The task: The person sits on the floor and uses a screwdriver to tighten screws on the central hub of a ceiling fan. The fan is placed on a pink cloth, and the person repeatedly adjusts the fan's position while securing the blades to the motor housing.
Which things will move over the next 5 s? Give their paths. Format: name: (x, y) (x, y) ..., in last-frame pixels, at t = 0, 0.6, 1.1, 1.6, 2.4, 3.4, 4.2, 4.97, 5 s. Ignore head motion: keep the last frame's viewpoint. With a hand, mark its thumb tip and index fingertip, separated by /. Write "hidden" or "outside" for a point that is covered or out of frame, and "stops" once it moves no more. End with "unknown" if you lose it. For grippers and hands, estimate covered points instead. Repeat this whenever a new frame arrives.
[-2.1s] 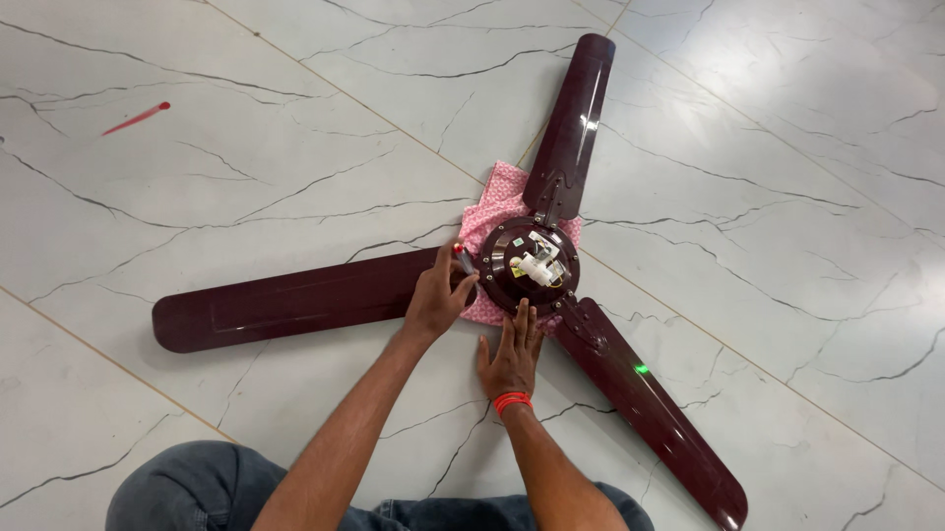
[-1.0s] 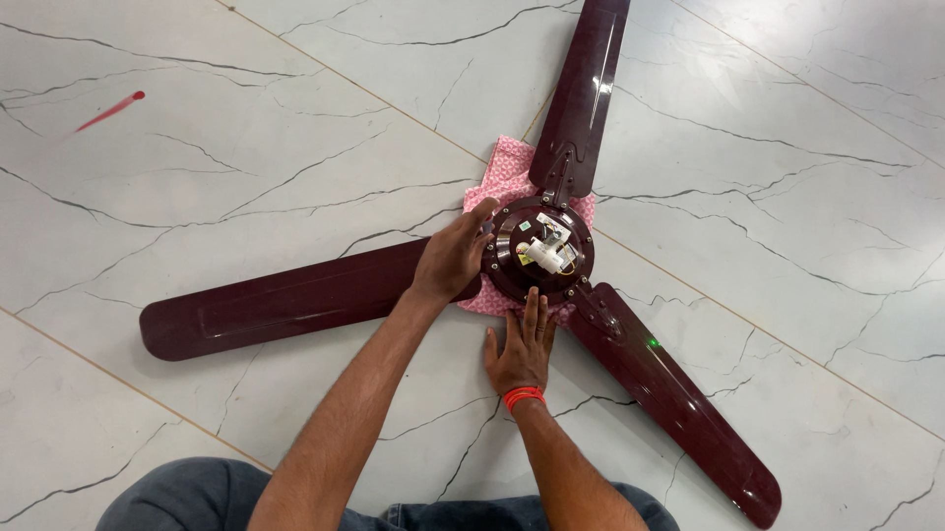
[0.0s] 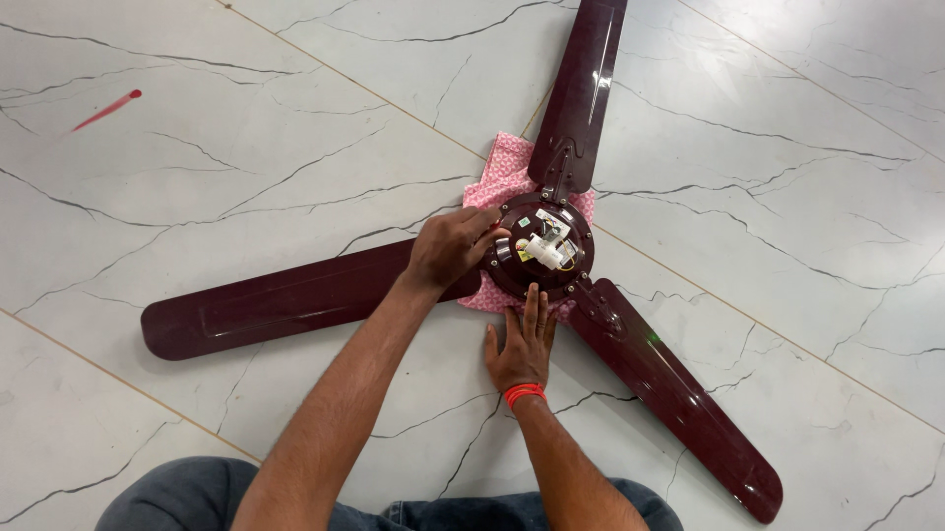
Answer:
left hand: (508, 234)/(498, 218) (506, 233)/(492, 216) (488, 241)/(483, 227) (493, 247)/(497, 228) (488, 240)/(483, 232) (504, 233)/(504, 217) (484, 239)/(484, 233) (497, 227)/(489, 222) (492, 230)/(483, 225)

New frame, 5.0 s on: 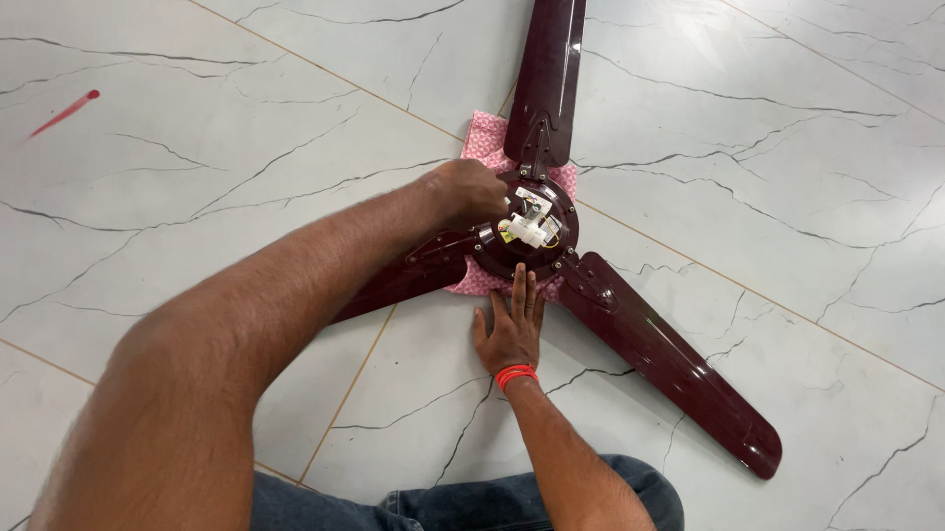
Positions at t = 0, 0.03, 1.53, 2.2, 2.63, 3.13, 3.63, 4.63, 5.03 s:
left hand: (478, 212)/(470, 208) (474, 216)/(464, 211) (465, 219)/(452, 219) (483, 204)/(480, 204) (464, 221)/(452, 213) (472, 209)/(460, 203) (475, 226)/(468, 216) (482, 220)/(480, 207) (479, 232)/(474, 230)

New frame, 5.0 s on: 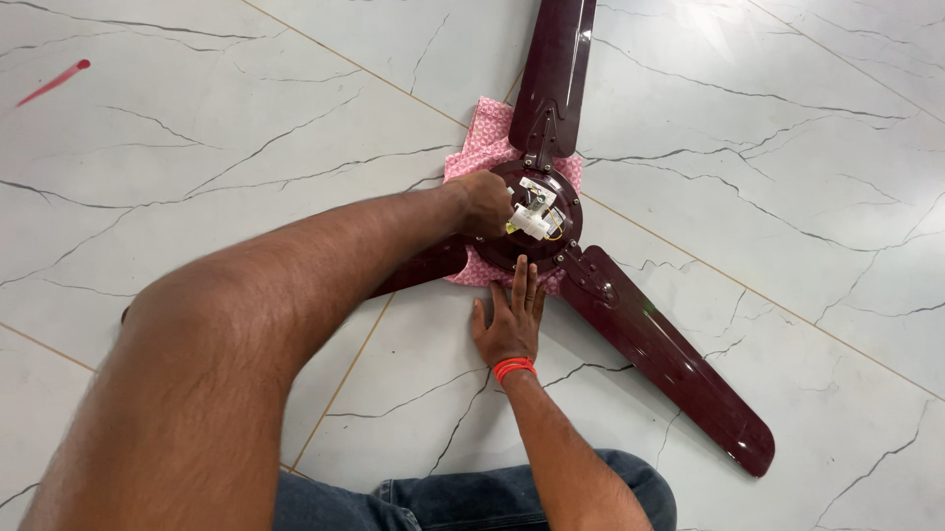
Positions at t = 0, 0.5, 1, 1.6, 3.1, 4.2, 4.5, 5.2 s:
left hand: (480, 223)/(476, 220) (491, 201)/(466, 205) (465, 216)/(458, 204) (476, 211)/(473, 202) (470, 216)/(460, 208) (479, 209)/(465, 202) (471, 201)/(468, 196) (487, 213)/(482, 210)

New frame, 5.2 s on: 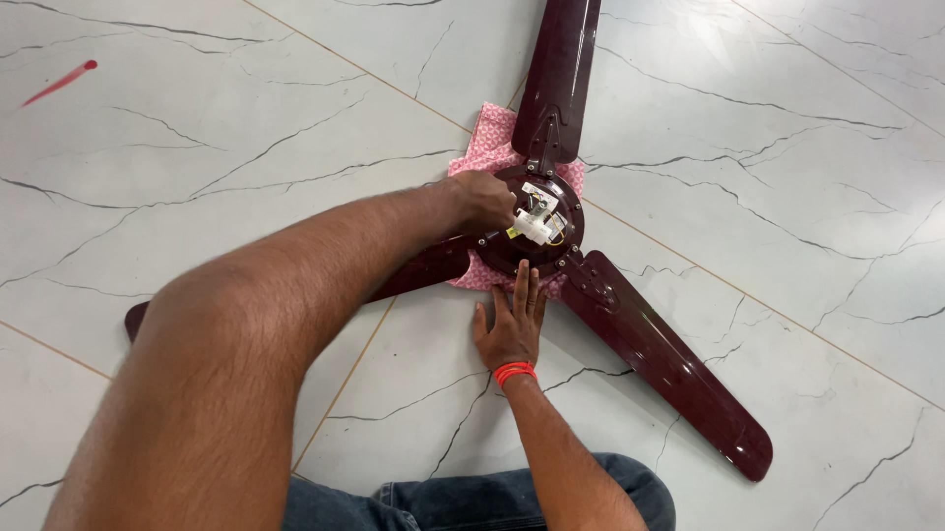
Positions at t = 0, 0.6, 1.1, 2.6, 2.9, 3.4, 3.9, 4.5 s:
clear screwdriver with red cap: hidden hidden hidden (542, 270) (566, 265) hidden hidden hidden
left hand: (484, 219)/(479, 216) (502, 203)/(490, 199) (485, 220)/(485, 217) (536, 278)/(538, 261) (562, 271)/(559, 263) (563, 258)/(560, 260) (563, 253)/(558, 259) (572, 258)/(569, 263)
right hand: (480, 306)/(496, 287) (479, 307)/(496, 288) (479, 307)/(495, 288) (473, 326)/(505, 284) stops

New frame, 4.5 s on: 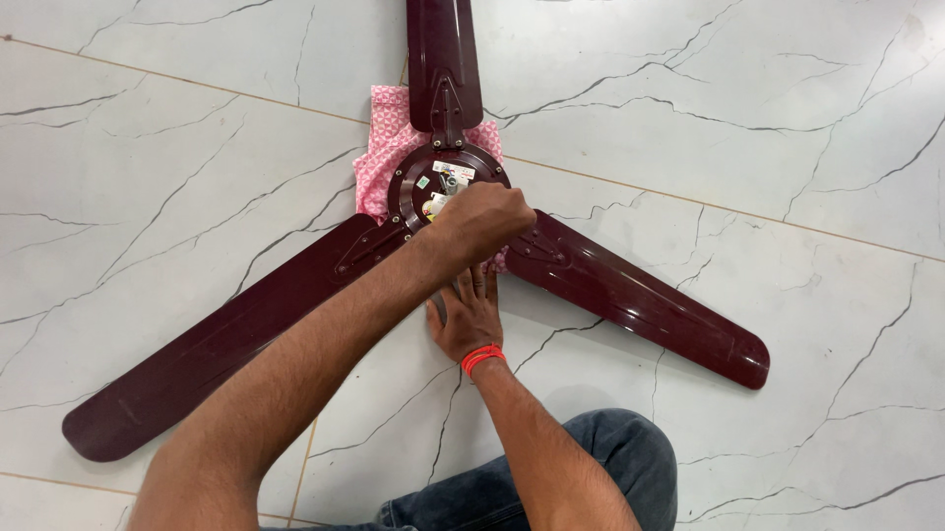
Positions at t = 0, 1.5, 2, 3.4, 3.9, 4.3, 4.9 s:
clear screwdriver with red cap: hidden hidden hidden (511, 219) (543, 213) (618, 176) (662, 159)
left hand: (502, 218)/(500, 224) (505, 217)/(489, 218) (517, 221)/(513, 223) (516, 208)/(526, 223) (530, 236)/(524, 229) (549, 202)/(548, 196) (638, 194)/(643, 192)

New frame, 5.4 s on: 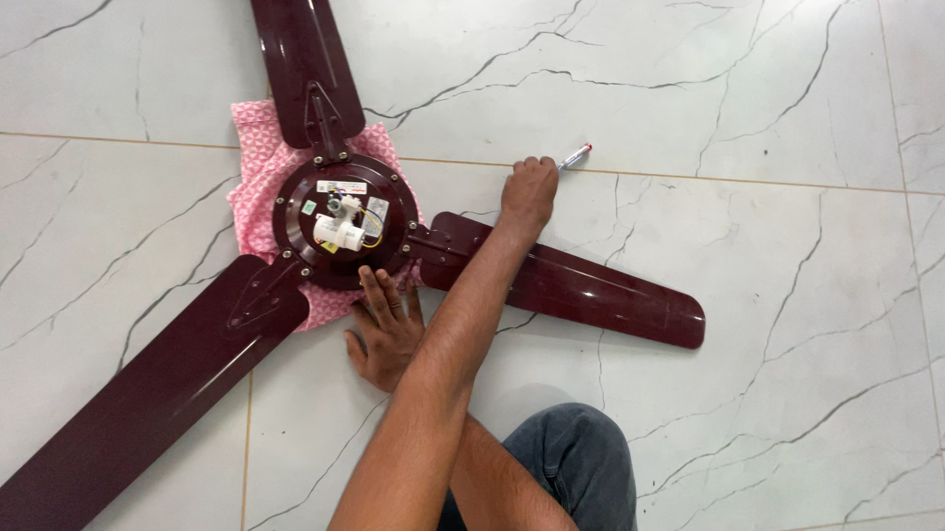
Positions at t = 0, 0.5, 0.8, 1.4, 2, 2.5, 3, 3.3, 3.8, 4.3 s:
clear screwdriver with red cap: (569, 161) (486, 268) (400, 271) (380, 248) (381, 251) (389, 244) (387, 247) (384, 246) (381, 246) hidden
left hand: (539, 186)/(539, 177) (483, 326)/(471, 250) (443, 325)/(378, 221) (412, 242)/(408, 232) (413, 252)/(401, 244) (419, 250)/(394, 229) (420, 252)/(391, 238) (419, 253)/(390, 241) (414, 251)/(387, 245) (410, 251)/(399, 199)
right hand: (349, 337)/(359, 314) (349, 336)/(360, 302) (349, 339)/(362, 292) (350, 346)/(353, 304) (348, 347)/(352, 302) (352, 353)/(356, 303) (352, 353)/(353, 299) (354, 353)/(355, 301) (353, 350)/(358, 306) (350, 346)/(355, 295)

